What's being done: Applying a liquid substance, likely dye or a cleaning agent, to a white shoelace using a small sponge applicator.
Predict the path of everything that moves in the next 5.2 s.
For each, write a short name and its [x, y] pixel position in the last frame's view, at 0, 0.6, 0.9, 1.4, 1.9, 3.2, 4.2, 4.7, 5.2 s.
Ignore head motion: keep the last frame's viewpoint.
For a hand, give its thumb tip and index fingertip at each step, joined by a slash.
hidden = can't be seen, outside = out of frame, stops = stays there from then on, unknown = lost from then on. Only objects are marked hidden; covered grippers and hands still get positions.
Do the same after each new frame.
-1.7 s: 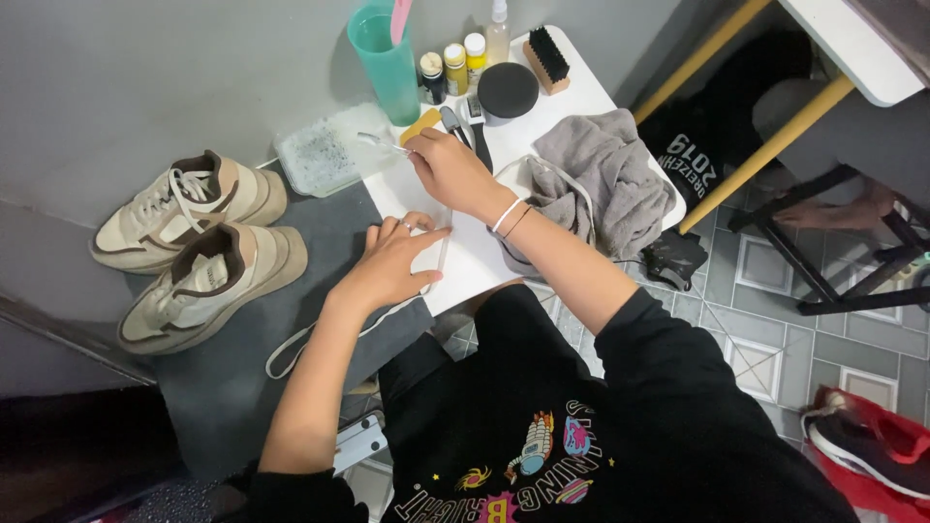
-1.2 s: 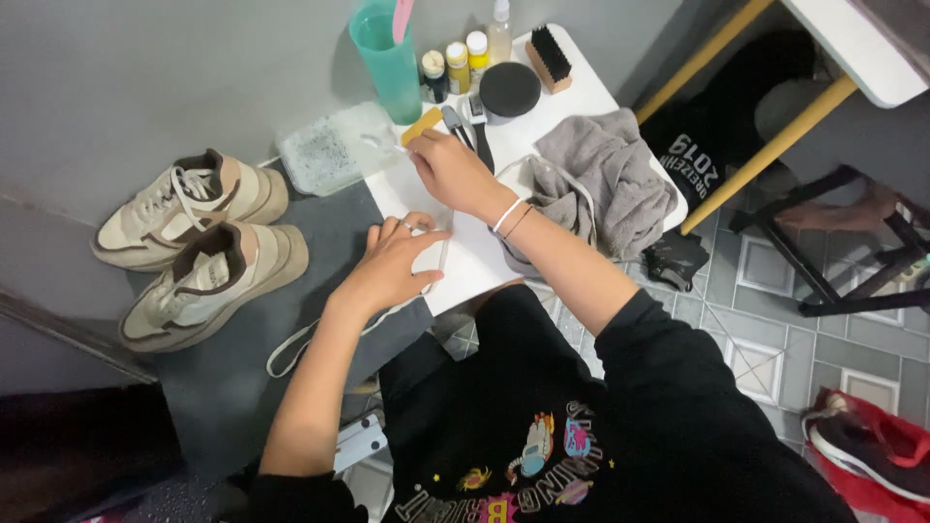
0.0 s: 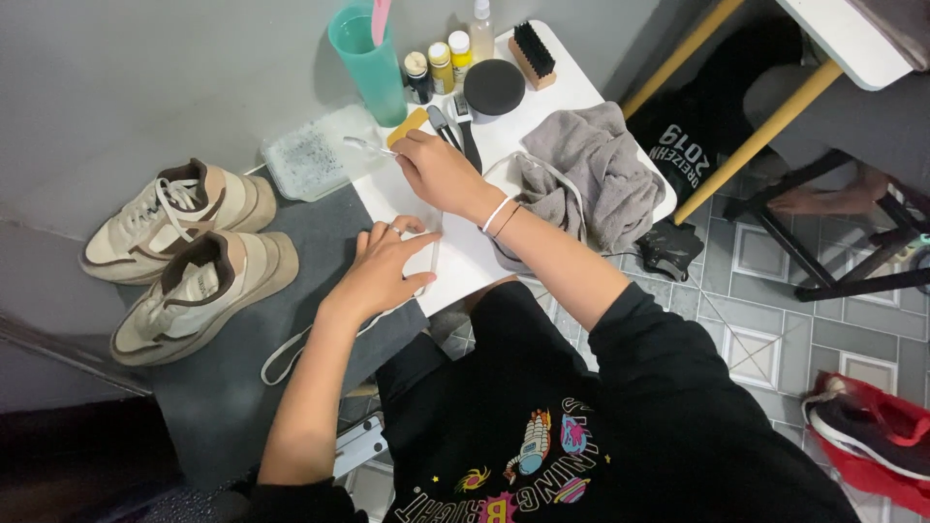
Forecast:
small white toothbrush: [378, 148] [377, 153] [422, 189] [462, 245] [454, 257] [452, 262] [453, 260] [453, 255] [453, 272]
white shoelace: [437, 244] [437, 244] [436, 232] [436, 216] [436, 212] [437, 210] [433, 222] stops
left hand: [432, 278]/[437, 239] [431, 285]/[433, 250] [432, 289]/[432, 244] stops
right hand: [402, 156]/[395, 157] [404, 165]/[393, 162] [446, 198]/[433, 193] [485, 252]/[472, 248] [474, 261]/[465, 263] [469, 270]/[461, 271] [475, 268]/[466, 265] [474, 264]/[465, 263] [472, 278]/[462, 278]

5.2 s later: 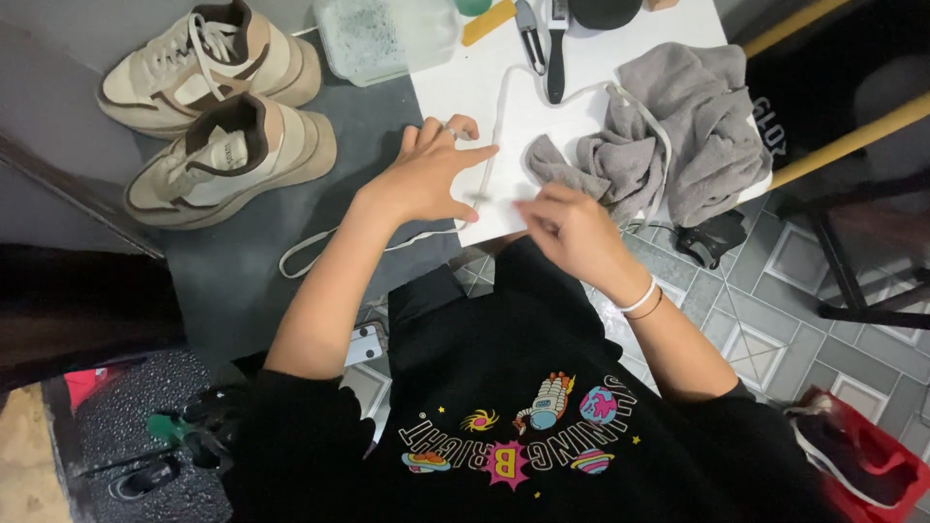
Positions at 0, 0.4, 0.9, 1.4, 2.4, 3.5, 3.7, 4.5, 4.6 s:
small white toothbrush: [507, 203] [515, 185] [507, 193] [503, 190] [507, 191] [516, 178] [516, 186] [508, 204] [518, 187]
right hand: [527, 216]/[516, 212] [534, 202]/[522, 197] [526, 207]/[517, 204] [522, 206]/[517, 198] [528, 206]/[522, 202] [536, 194]/[527, 189] [536, 200]/[526, 194] [529, 215]/[518, 211] [536, 204]/[526, 198]

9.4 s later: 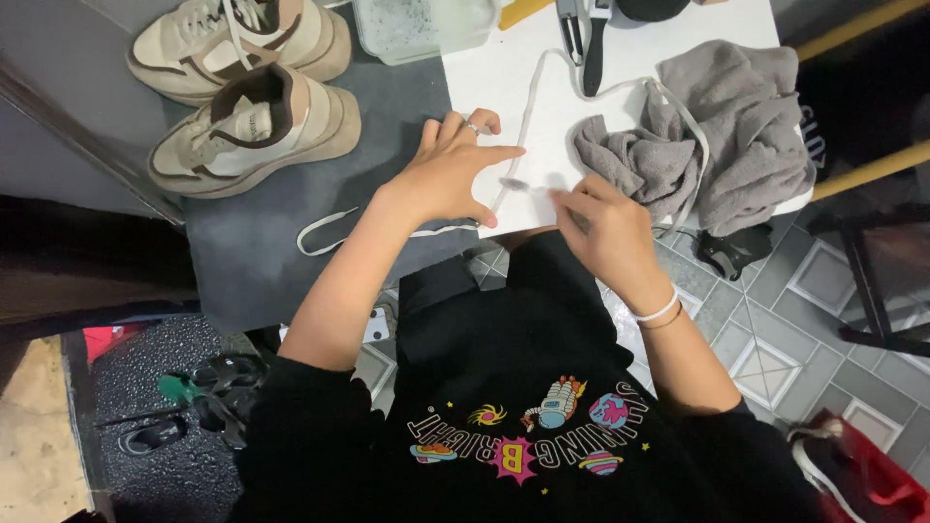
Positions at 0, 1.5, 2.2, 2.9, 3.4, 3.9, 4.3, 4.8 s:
small white toothbrush: [542, 190] [529, 204] [532, 199] [540, 194] [534, 193] [541, 183] stops

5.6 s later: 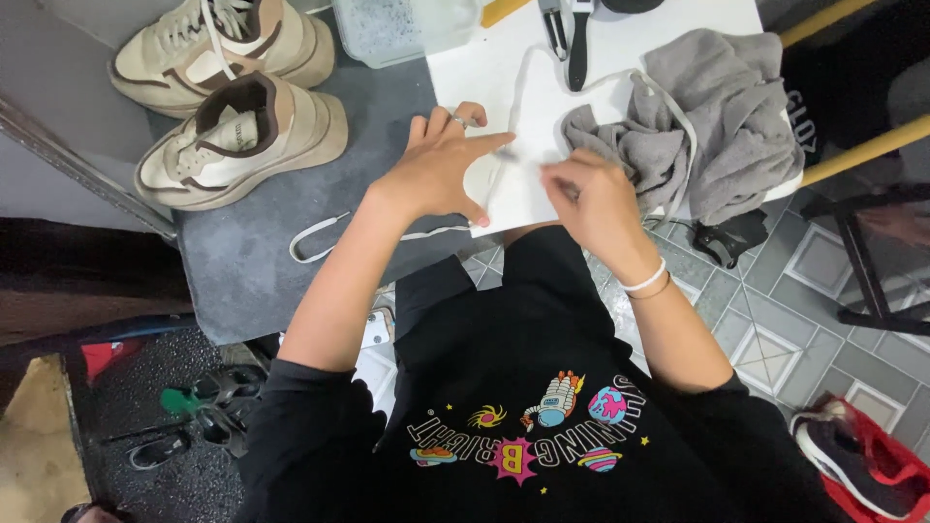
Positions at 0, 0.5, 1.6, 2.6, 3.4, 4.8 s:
small white toothbrush: [533, 164] [533, 162] [524, 194] [525, 187] [536, 175] [521, 189]
right hand: [549, 178]/[540, 180] [547, 179]/[540, 182] [539, 208]/[533, 205] [537, 200]/[538, 205] [552, 187]/[546, 183] [536, 201]/[530, 206]

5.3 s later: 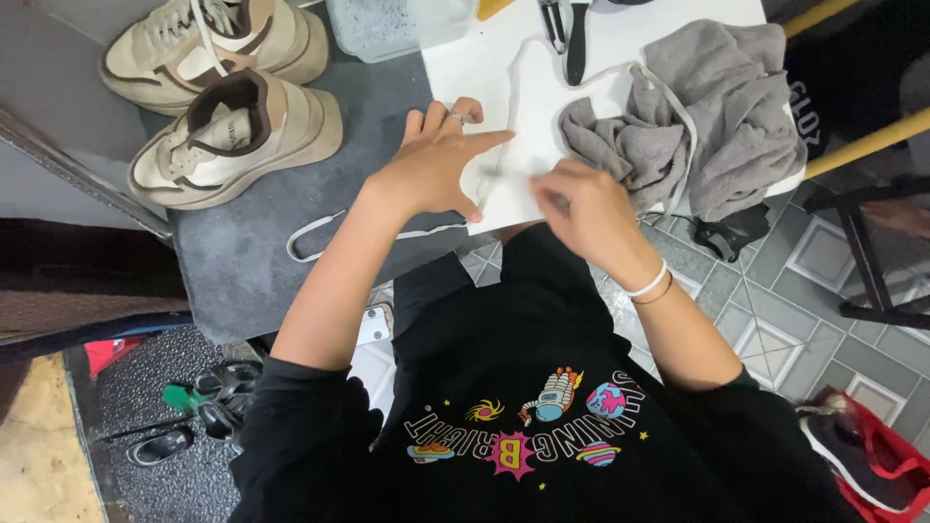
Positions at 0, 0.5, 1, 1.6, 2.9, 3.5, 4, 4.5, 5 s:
small white toothbrush: [522, 177] [509, 200] [530, 164] [532, 156] [545, 149] [508, 188] [555, 156] [554, 170] [540, 168]
white shoelace: [511, 121] [511, 119] [511, 121] [512, 111] [506, 130] [507, 139] [512, 138] [510, 107] [509, 116]
left hand: [472, 226]/[503, 141] [471, 224]/[502, 140] [478, 220]/[511, 138] [478, 222]/[510, 125] [480, 218]/[508, 116] [465, 223]/[467, 225] [471, 218]/[494, 199] [495, 170]/[518, 122] [481, 180]/[512, 133]
right hand: [540, 193]/[532, 197] [525, 212]/[519, 216] [542, 177]/[541, 181] [551, 171]/[541, 162] [561, 162]/[551, 155] [526, 202]/[516, 199] [564, 168]/[559, 159] [565, 182]/[558, 169] [557, 181]/[548, 169]

